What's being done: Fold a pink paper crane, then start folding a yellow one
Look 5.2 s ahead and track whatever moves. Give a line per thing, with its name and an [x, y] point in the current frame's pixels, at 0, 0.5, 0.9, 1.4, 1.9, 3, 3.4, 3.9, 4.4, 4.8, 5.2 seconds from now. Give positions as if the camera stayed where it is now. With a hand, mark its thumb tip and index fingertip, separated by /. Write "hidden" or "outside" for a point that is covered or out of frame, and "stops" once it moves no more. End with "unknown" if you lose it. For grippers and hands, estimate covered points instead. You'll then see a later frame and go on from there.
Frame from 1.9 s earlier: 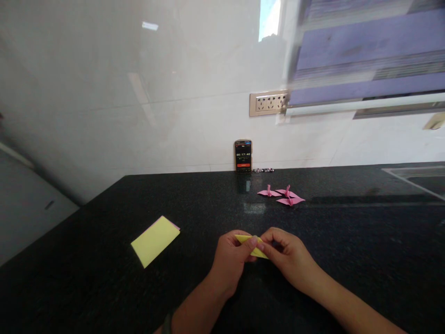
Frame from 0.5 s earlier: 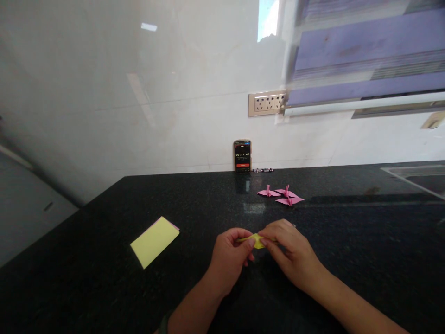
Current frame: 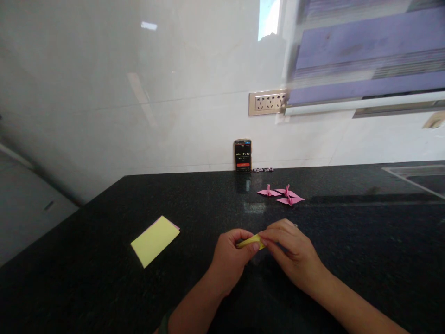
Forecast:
folded yellow origami paper: [254, 241] [256, 240] [259, 241] [259, 244] [264, 246] [254, 239] [255, 240] [255, 242] [258, 247] [257, 244] [257, 237]
left hand: [260, 244]/[259, 245] [260, 242]/[260, 244] [262, 244]/[260, 246] [261, 245]/[253, 237] [263, 246]/[265, 242] [261, 243]/[261, 240] [262, 244]/[256, 242] [263, 247]/[261, 238] [260, 243]/[260, 245] [256, 238]/[258, 241] [253, 231]/[252, 224]
right hand: [268, 240]/[258, 238] [268, 240]/[261, 238] [265, 236]/[262, 245] [266, 238]/[267, 248] [265, 234]/[266, 245] [267, 243]/[256, 239] [267, 244]/[257, 246] [268, 244]/[262, 250] [268, 245]/[261, 252] [266, 243]/[259, 245] [271, 240]/[263, 241]

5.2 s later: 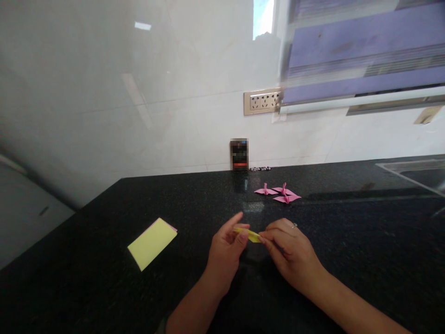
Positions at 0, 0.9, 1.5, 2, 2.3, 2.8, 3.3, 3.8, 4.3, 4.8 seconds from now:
folded yellow origami paper: [252, 237] [253, 238] [257, 244] [258, 253] [257, 254] [259, 240] [259, 243] [259, 248] [256, 241] [252, 237]
left hand: [248, 231]/[248, 224] [258, 242]/[254, 227] [257, 240]/[258, 242] [258, 246]/[260, 249] [255, 240]/[260, 251] [256, 243]/[259, 241] [255, 245]/[257, 242] [256, 245]/[257, 250] [253, 236]/[254, 234] [250, 235]/[253, 240]
right hand: [266, 239]/[259, 240] [265, 238]/[258, 239] [263, 241]/[259, 244] [269, 250]/[261, 255] [269, 251]/[259, 257] [262, 245]/[255, 243] [261, 243]/[258, 248] [259, 249]/[259, 254] [261, 237]/[259, 243] [257, 240]/[254, 249]

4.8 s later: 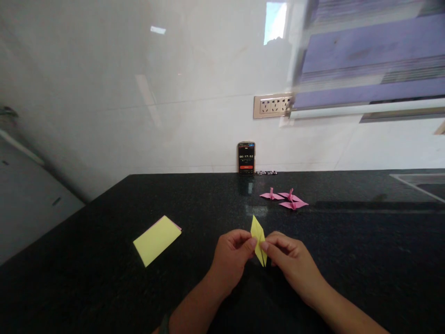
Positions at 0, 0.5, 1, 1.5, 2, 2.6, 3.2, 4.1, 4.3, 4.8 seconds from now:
folded yellow origami paper: [259, 241] [261, 243] [258, 242] [258, 242] [259, 244] [260, 244] [261, 246] [264, 249] [264, 250] [265, 253]
left hand: [257, 239]/[260, 245] [261, 244]/[261, 246] [263, 246]/[262, 245] [264, 247]/[264, 248] [264, 247]/[265, 247] [266, 247]/[265, 250] [266, 248]/[260, 235] [263, 245]/[259, 242] [264, 248]/[263, 243] [263, 248]/[260, 247]
right hand: [263, 245]/[260, 253] [264, 243]/[265, 253] [263, 244]/[263, 249] [265, 243]/[266, 241] [265, 243]/[266, 240] [266, 246]/[265, 244] [266, 241]/[262, 241] [267, 245]/[266, 242] [267, 248]/[270, 244] [268, 247]/[266, 248]

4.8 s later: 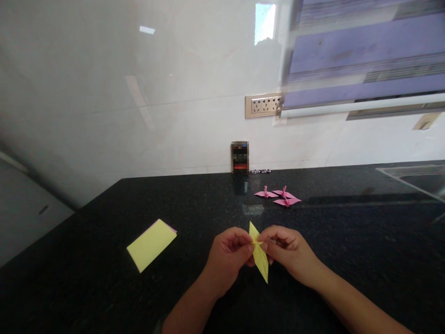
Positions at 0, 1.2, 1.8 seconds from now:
left hand: [256, 246]/[253, 245] [257, 241]/[257, 249] [253, 236]/[261, 243]

